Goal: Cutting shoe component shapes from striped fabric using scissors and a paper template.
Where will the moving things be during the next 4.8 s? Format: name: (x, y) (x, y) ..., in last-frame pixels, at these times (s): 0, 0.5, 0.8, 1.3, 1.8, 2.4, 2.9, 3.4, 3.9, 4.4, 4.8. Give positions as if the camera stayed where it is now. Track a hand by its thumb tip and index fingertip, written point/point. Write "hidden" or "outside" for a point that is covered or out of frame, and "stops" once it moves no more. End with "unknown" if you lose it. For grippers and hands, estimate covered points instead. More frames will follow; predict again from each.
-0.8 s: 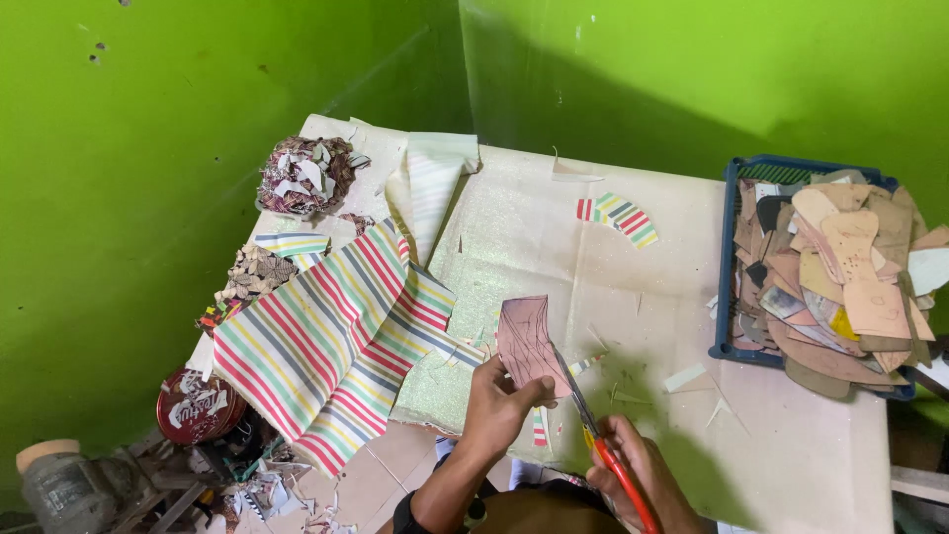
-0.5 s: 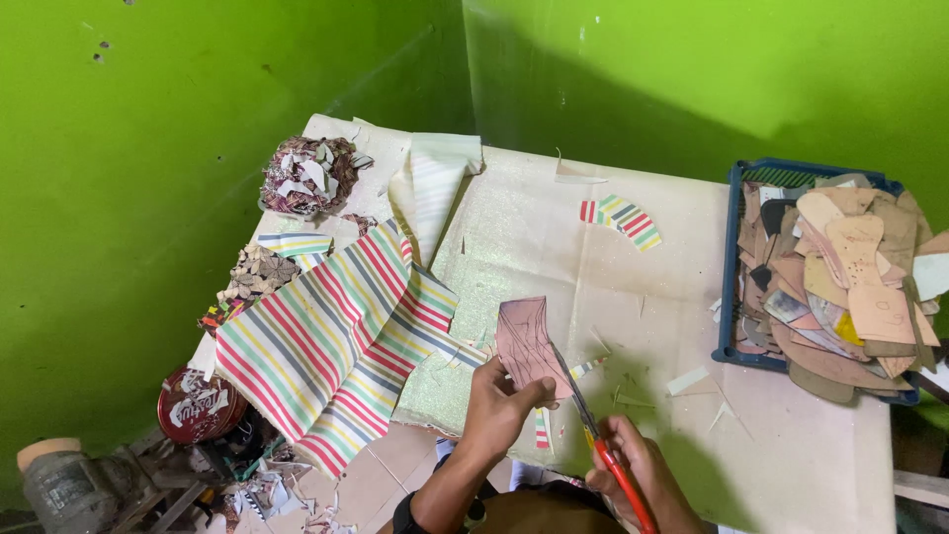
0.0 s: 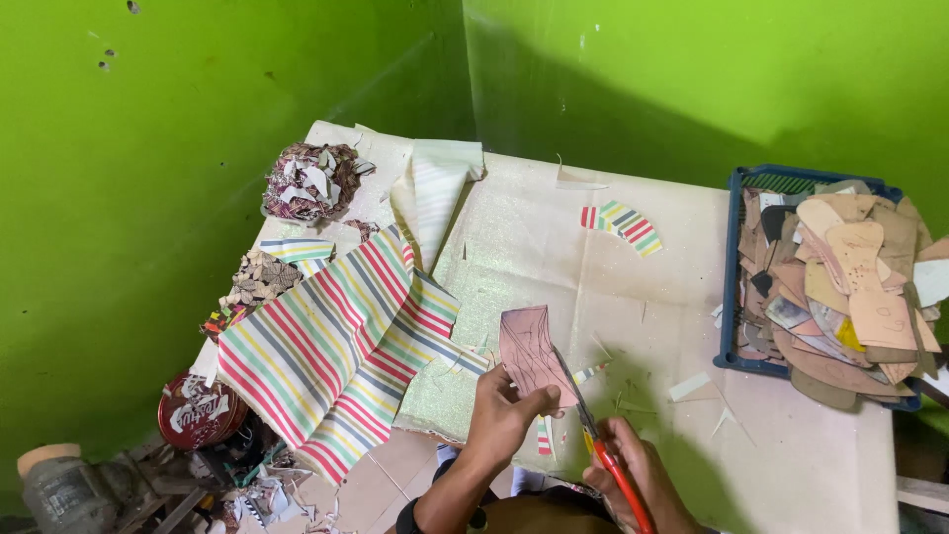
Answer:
red and yellow handled scissors: (595, 436) (612, 430) (626, 387) (614, 382) (603, 399) (631, 467) (619, 477) (614, 496) (612, 487) (608, 491) (601, 487)
pink paper template: (534, 356) (518, 348) (543, 360) (553, 368) (543, 386) (533, 388) (537, 394) (534, 414) (559, 431) (556, 433) (550, 431)
small striped fabric cutout: hidden hidden hidden hidden (538, 335) (519, 328) (525, 334) (523, 355) (547, 369) (542, 371) (533, 369)
left hand: (553, 389)/(552, 383) (544, 380)/(543, 365) (563, 393)/(557, 369) (566, 391)/(567, 379) (539, 379)/(542, 369) (523, 373)/(527, 363) (528, 381)/(531, 370) (526, 400)/(529, 386) (547, 416)/(553, 409) (545, 419)/(551, 412) (537, 416)/(541, 416)
right hand: (587, 474)/(591, 439) (607, 482)/(599, 436) (596, 410)/(610, 390) (587, 405)/(604, 382) (584, 424)/(599, 401) (638, 510)/(636, 474) (616, 516)/(617, 478) (633, 494)/(614, 502) (619, 528)/(606, 486) (602, 512)/(600, 487) (595, 519)/(595, 477)

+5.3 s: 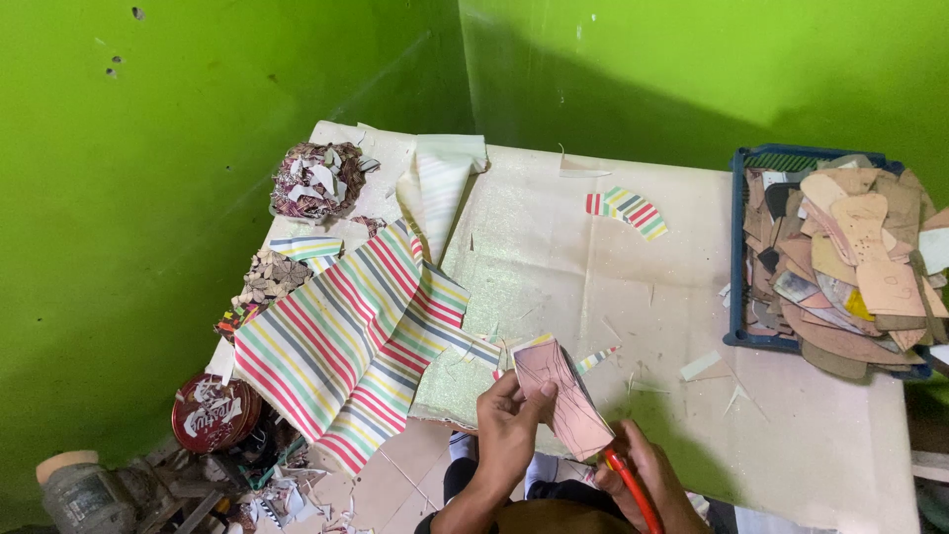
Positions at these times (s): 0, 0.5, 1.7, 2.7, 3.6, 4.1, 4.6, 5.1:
red and yellow handled scissors: (611, 455) (602, 451) (528, 442) (536, 346) (525, 348) stops
pink paper template: (562, 399) (548, 394) (448, 369) (406, 341) (477, 383) (540, 367) (531, 328) (492, 344)
small striped fabric cutout: (541, 341) (528, 336) (438, 314) (408, 292) (505, 357) (574, 332) (641, 179) (637, 203)
left hand: (549, 387)/(554, 383) (534, 381)/(539, 377) (436, 357)/(445, 350) (401, 331)/(409, 320) (473, 370)/(479, 364) (540, 351)/(544, 350) (523, 321)/(525, 320) (481, 336)/(485, 336)
right hand: (598, 475)/(600, 434) (596, 471)/(589, 438) (480, 445)/(505, 418) (519, 361)/(534, 337) (515, 363)/(516, 351) (574, 323)/(565, 312) (643, 169)/(646, 166) (641, 230)/(660, 209)

